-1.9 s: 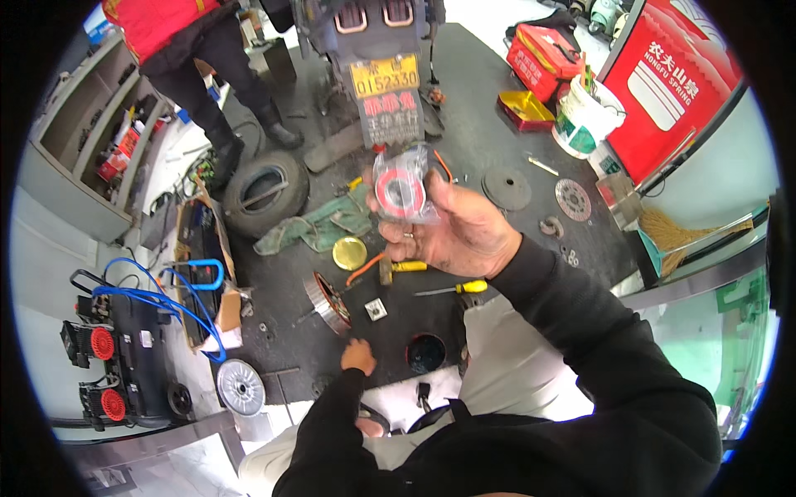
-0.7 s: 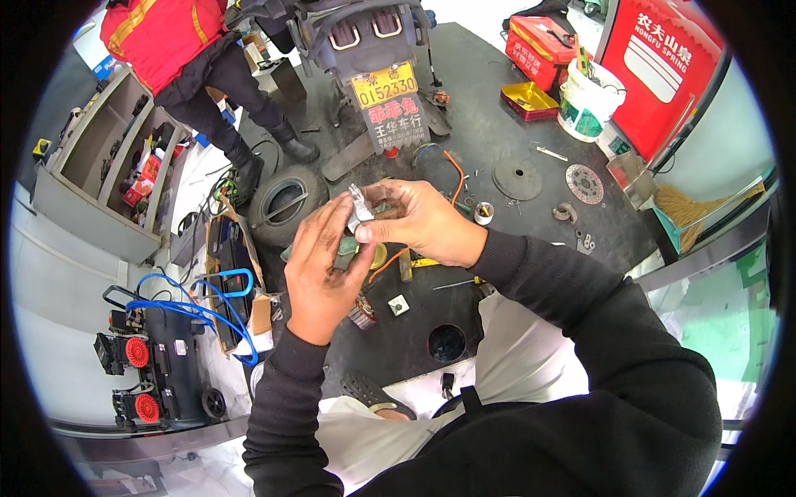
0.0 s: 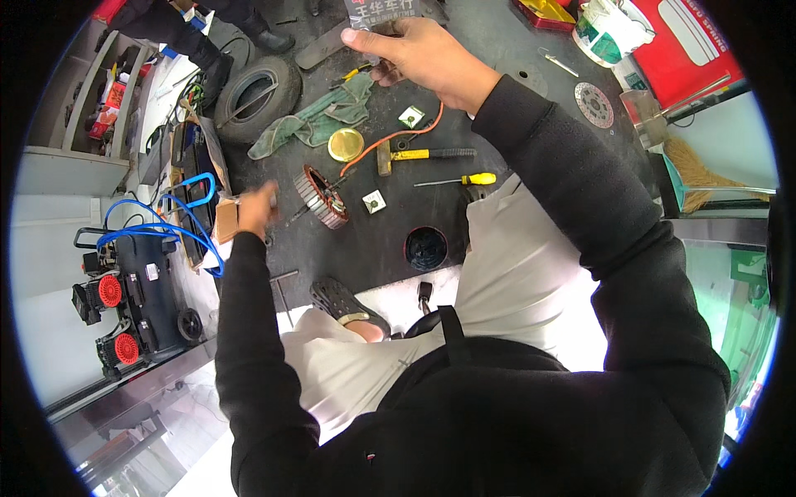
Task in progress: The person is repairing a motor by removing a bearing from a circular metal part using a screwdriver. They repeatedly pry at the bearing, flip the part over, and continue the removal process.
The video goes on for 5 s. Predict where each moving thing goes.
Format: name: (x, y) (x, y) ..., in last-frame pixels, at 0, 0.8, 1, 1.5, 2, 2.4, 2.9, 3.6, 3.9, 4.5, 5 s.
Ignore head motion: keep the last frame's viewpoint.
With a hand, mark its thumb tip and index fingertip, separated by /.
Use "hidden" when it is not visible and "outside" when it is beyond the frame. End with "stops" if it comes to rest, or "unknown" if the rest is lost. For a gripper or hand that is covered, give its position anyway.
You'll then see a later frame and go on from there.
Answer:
red-sealed ball bearing: (324, 102) (335, 120) (316, 173) (313, 192) (321, 214) (332, 230) (344, 211) (251, 186) (283, 186) (315, 127) (296, 175)
small clear plastic wrapper: (318, 98) (328, 123) (308, 174) (294, 193) (313, 210) (324, 227) (337, 211) (242, 187) (261, 187) (293, 182) (277, 173)
left hand: (271, 182)/(272, 193) (254, 139)/(266, 151) (293, 183)/(292, 169) (272, 195)/(285, 186) (301, 205)/(301, 197) (318, 224)/(314, 220) (318, 218)/(313, 213) (218, 189)/(228, 174) (267, 187)/(262, 168) (283, 188)/(275, 170) (296, 187)/(286, 167)
right hand: (339, 46)/(359, 58) (329, 160)/(333, 111) (316, 210)/(297, 154) (309, 202)/(297, 171) (312, 196)/(316, 185) (338, 217)/(341, 204) (323, 186)/(334, 200) (322, 108)/(339, 111) (298, 193)/(283, 161) (315, 113)/(317, 129) (303, 163)/(296, 154)

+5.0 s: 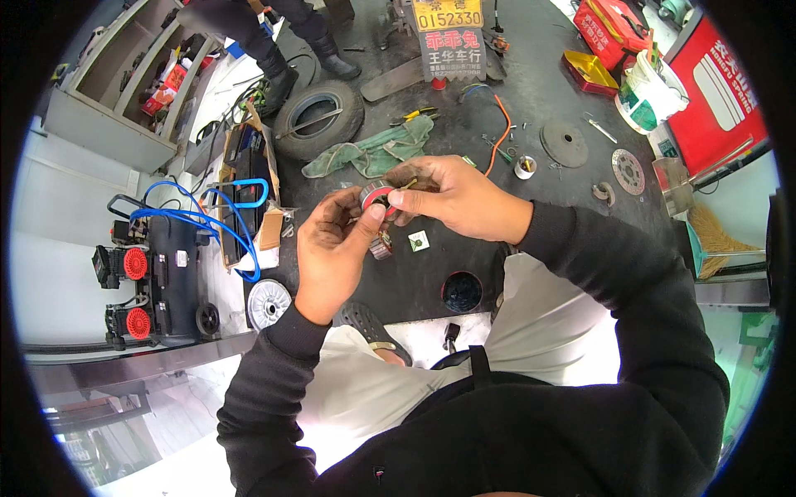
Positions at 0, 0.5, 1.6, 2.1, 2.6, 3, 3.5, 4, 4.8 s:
red-sealed ball bearing: (379, 203) (381, 212) (389, 210) (392, 224) (384, 220) (396, 226) (396, 242) (394, 226) (392, 225)
left hand: (378, 213)/(367, 193) (363, 211)/(370, 203) (379, 214)/(384, 206) (387, 226)/(390, 222) (379, 220)/(384, 217) (389, 227)/(395, 224) (388, 233)/(396, 222) (393, 228)/(397, 227) (366, 225)/(400, 219)
right hand: (395, 195)/(382, 184) (396, 241)/(371, 187) (382, 240)/(400, 183) (392, 253)/(373, 194) (393, 255)/(362, 169) (399, 251)/(358, 177) (397, 263)/(353, 218) (403, 255)/(395, 207) (391, 257)/(365, 204)

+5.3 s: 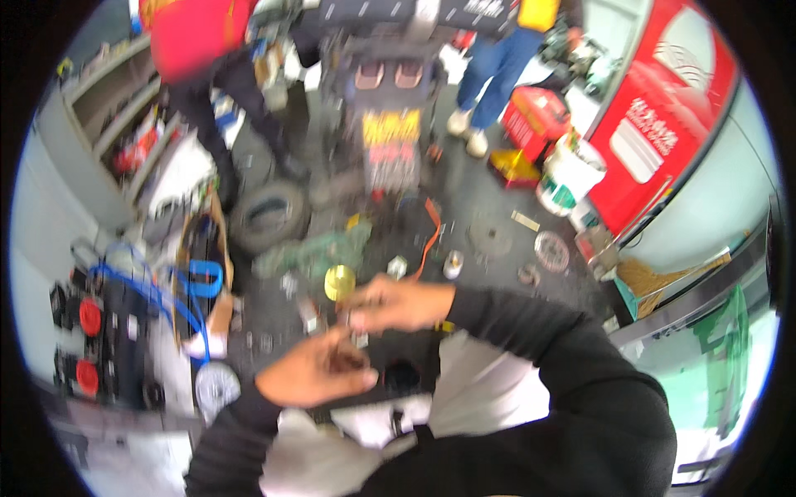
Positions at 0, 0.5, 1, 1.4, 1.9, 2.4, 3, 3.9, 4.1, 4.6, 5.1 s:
red-sealed ball bearing: (348, 313) (355, 316) (340, 310) (339, 309) (353, 323) (347, 315) (351, 317) (368, 336) (355, 325) (358, 330) (351, 320)
left hand: (371, 381)/(368, 349) (379, 371)/(376, 310) (353, 358)/(363, 309) (356, 354)/(357, 312) (369, 371)/(375, 336) (358, 364)/(361, 329) (369, 358)/(367, 329) (375, 387)/(375, 341) (373, 384)/(371, 339) (374, 386)/(371, 337) (370, 369)/(367, 325)
right hand: (350, 323)/(346, 331) (360, 272)/(336, 303) (366, 269)/(344, 302) (357, 274)/(336, 283) (350, 268)/(351, 316) (346, 275)/(340, 316) (343, 294)/(348, 325) (347, 319)/(343, 325) (344, 307)/(329, 307) (359, 338)/(337, 309) (349, 311)/(347, 322)

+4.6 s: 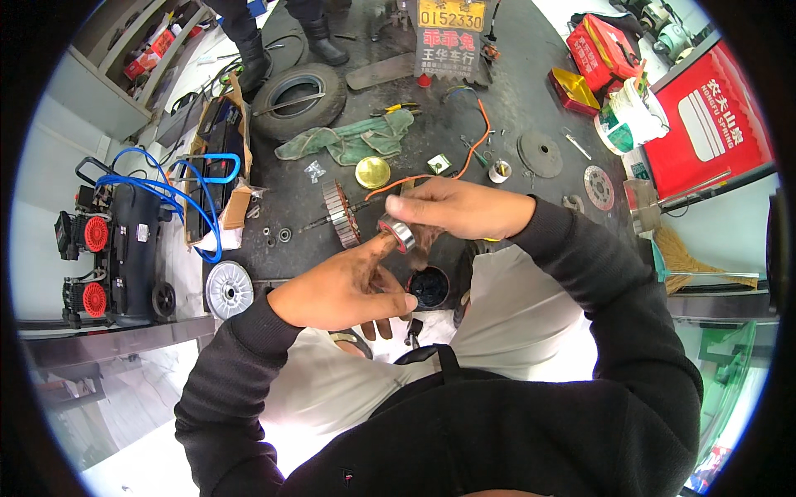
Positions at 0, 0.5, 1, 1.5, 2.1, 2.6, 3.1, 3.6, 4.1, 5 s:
red-sealed ball bearing: (397, 234) (391, 221) (410, 184) (471, 207) (490, 231) (467, 211) (365, 194) (396, 242) (415, 230) (412, 237)
round metal motor cover with short ribs and three-bolt hub: (230, 290) (230, 290) (230, 290) (230, 290) (230, 291) (233, 295) (149, 200) (234, 163) (235, 170) (270, 151)
left hand: (410, 309)/(410, 243) (408, 288)/(408, 227) (429, 198)/(414, 183) (192, 239)/(184, 244) (268, 296)/(240, 283) (228, 278)/(229, 278) (104, 242)/(116, 208) (135, 227)/(167, 165) (207, 239)/(216, 185) (307, 235)/(317, 171)
right hand: (399, 245)/(373, 204) (392, 210)/(384, 221) (409, 175)/(415, 192) (469, 205)/(485, 210) (487, 227)/(501, 234) (463, 206)/(476, 212) (363, 200)/(384, 193) (397, 252)/(415, 234) (412, 240)/(431, 224) (412, 246)/(428, 229)

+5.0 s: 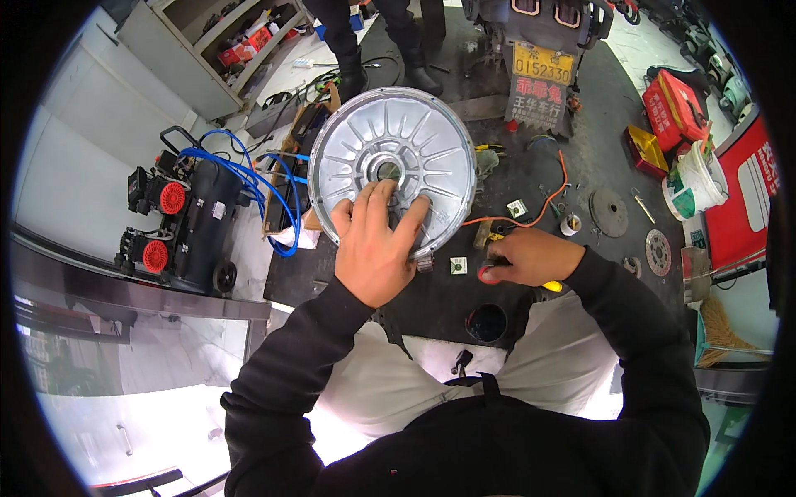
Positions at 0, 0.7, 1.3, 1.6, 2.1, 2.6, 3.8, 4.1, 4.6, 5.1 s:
red-sealed ball bearing: (489, 272) (629, 140) (693, 200) hidden hidden hidden (553, 176) (487, 179) (451, 207) (449, 218)
round metal motor cover with short ribs and three-bolt hub: (391, 173) (298, 294) (305, 285) stops
round metal motor cover with long radial ribs: (608, 211) (608, 211) (608, 211) (608, 211) (605, 214) (604, 220) (435, 197) (417, 209) (430, 211) (436, 217)
left hand: (400, 251)/(426, 198) (307, 278)/(306, 277) (322, 289)/(302, 288) (294, 288)/(290, 279) (223, 295)/(217, 292) (243, 299)/(239, 303) (355, 204)/(388, 188) (363, 217)/(386, 204) (385, 229)/(404, 221) (421, 237)/(423, 231)
right hand: (488, 280)/(503, 268) (641, 141)/(625, 146) (701, 198)/(690, 191) (648, 199)/(645, 216) (602, 218)/(604, 216) (604, 218)/(603, 221) (545, 156)/(541, 154) (481, 205)/(485, 157) (450, 238)/(444, 185) (454, 245)/(447, 202)

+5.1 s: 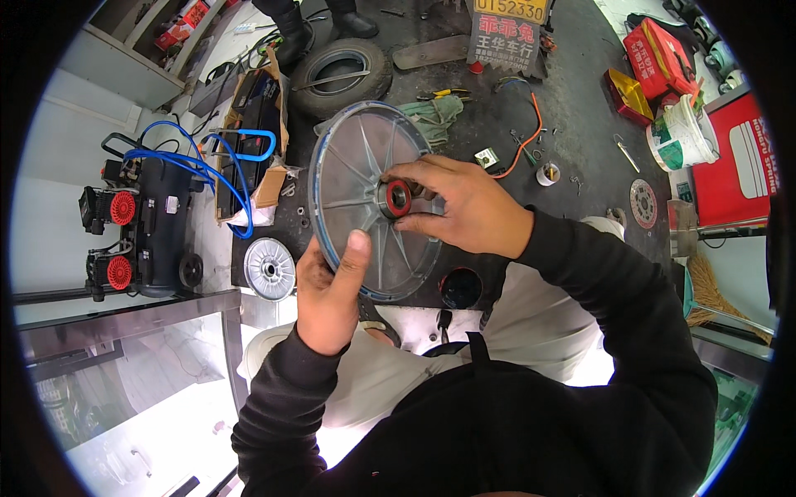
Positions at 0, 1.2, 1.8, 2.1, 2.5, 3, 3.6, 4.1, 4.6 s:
red-sealed ball bearing: (397, 198) (404, 203) (400, 202) (400, 201) (397, 204) (396, 199) (400, 207) (473, 120) (514, 112)
round metal motor cover with long radial ribs: (377, 201) (384, 204) (381, 202) (379, 202) (374, 207) (373, 199) (373, 208) (339, 202) (302, 206)
left hand: (357, 235)/(364, 220) (401, 258)/(383, 225) (398, 261)/(375, 225) (394, 260)/(373, 224) (379, 259)/(371, 236) (378, 266)/(365, 239) (348, 254)/(343, 218) (277, 275)/(307, 235) (231, 400)/(258, 273)
right hand: (406, 229)/(392, 178) (398, 231)/(409, 190) (399, 233)/(405, 192) (400, 230)/(405, 188) (395, 238)/(404, 197) (395, 235)/(404, 191) (392, 237)/(409, 192) (508, 97)/(445, 117) (523, 78)/(491, 96)

